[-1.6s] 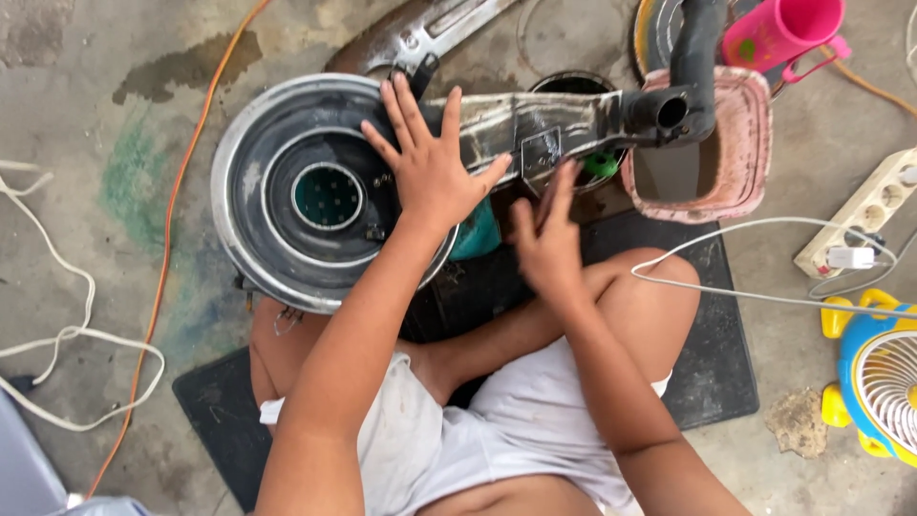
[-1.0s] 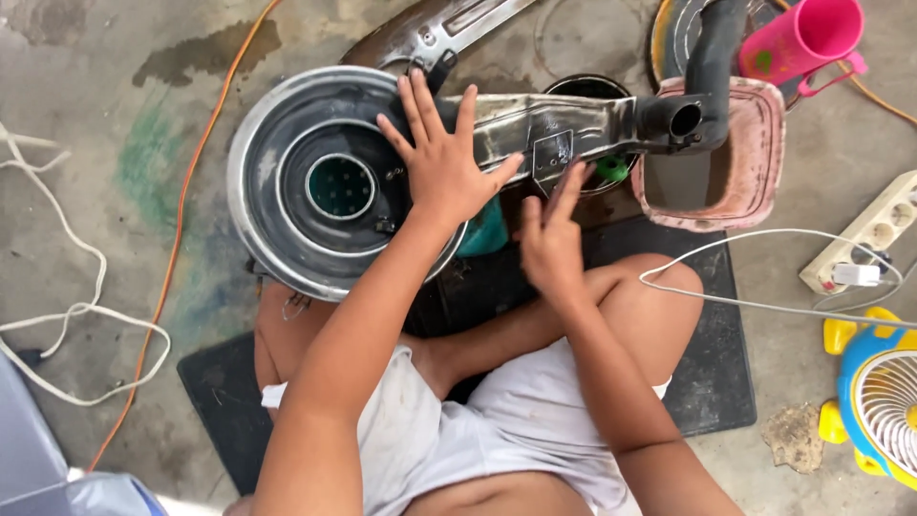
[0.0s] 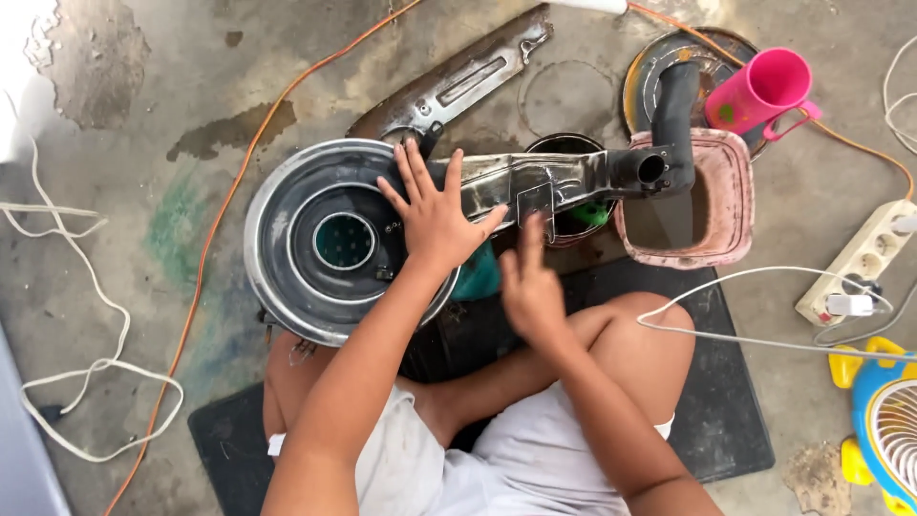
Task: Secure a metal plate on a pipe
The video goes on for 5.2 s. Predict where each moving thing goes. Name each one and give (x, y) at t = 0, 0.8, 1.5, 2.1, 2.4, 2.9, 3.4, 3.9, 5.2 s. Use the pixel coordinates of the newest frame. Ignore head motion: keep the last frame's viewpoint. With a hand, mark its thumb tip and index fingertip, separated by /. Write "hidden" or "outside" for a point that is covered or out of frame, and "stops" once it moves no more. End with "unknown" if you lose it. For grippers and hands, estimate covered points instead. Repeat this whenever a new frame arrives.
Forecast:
small dark reddish sandpaper piece: (533, 225) (529, 224) (535, 224) (534, 217) (529, 207) (537, 213) (544, 208) (551, 204) (539, 207)
right hand: (500, 252)/(530, 205) (507, 254)/(528, 209) (513, 261)/(537, 215) (516, 261)/(533, 209) (504, 259)/(531, 194) (508, 274)/(540, 203) (492, 277)/(548, 193) (503, 286)/(549, 182) (487, 293)/(545, 196)

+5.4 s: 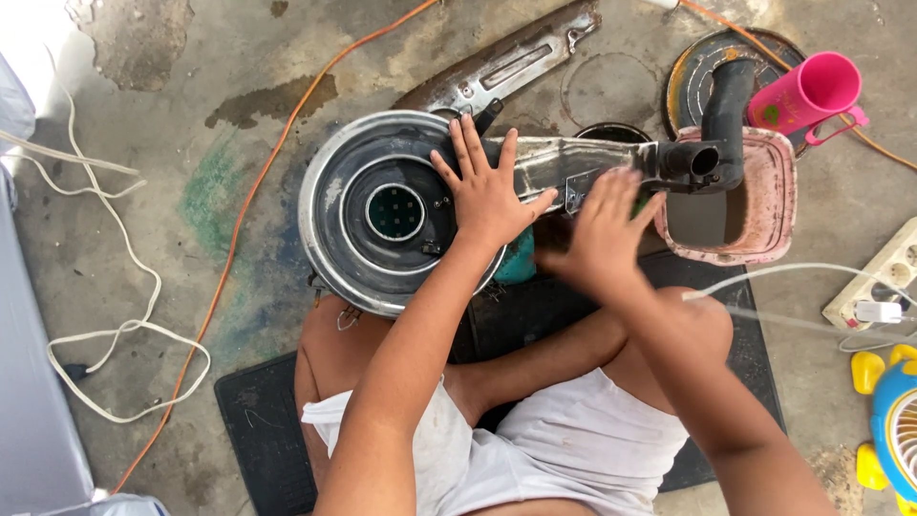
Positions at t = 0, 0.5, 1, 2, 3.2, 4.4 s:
small dark reddish sandpaper piece: (586, 195) (589, 196) (593, 196) (590, 211) (572, 208) (589, 198)
right hand: (537, 268)/(603, 176) (528, 260)/(607, 173) (537, 260)/(614, 178) (530, 270)/(603, 201) (517, 286)/(580, 197) (546, 278)/(604, 181)

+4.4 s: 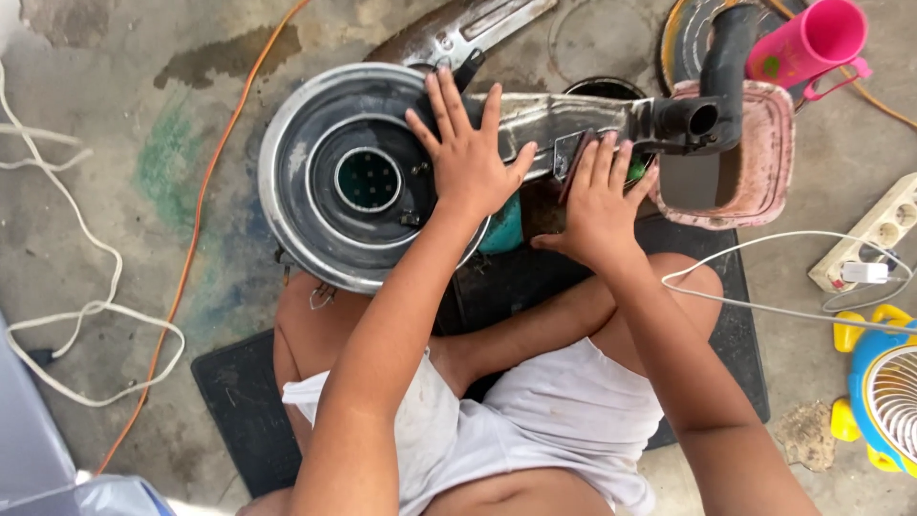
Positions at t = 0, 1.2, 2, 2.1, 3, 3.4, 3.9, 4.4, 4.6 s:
small dark reddish sandpaper piece: (579, 161) (562, 168) (563, 153) (567, 151) (581, 138) (560, 147) (556, 148) (562, 136) (570, 128)
right hand: (534, 247)/(595, 142) (541, 256)/(572, 154) (567, 173)/(579, 140) (569, 170)/(583, 139) (574, 156)/(593, 128) (554, 173)/(568, 141) (548, 175)/(561, 142) (553, 162)/(571, 130) (568, 154)/(583, 119)

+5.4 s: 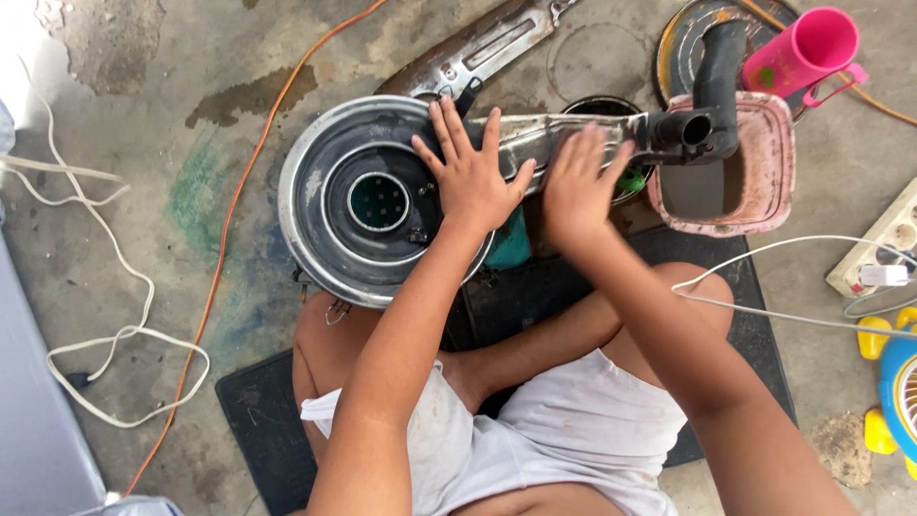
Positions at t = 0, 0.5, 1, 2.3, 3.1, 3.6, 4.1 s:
small dark reddish sandpaper piece: (560, 149) (552, 165) (574, 146) (550, 173) (576, 189) (574, 169) (577, 174)
right hand: (564, 169)/(575, 136) (557, 192)/(561, 155) (574, 173)/(585, 136) (523, 267)/(560, 160) (583, 228)/(575, 176) (535, 210)/(572, 160) (549, 217)/(575, 166)

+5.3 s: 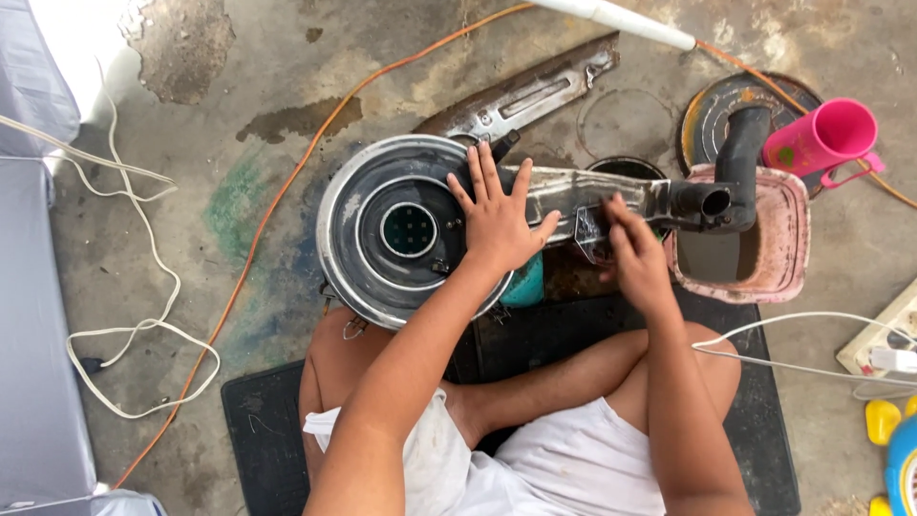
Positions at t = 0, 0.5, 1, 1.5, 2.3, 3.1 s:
small dark reddish sandpaper piece: (608, 212) (606, 227) (604, 212) (591, 231) hidden (650, 198)
right hand: (615, 228)/(608, 205) (614, 242)/(605, 220) (614, 227)/(603, 204) (567, 265)/(583, 225) (596, 234)/(634, 201) (601, 224)/(651, 189)

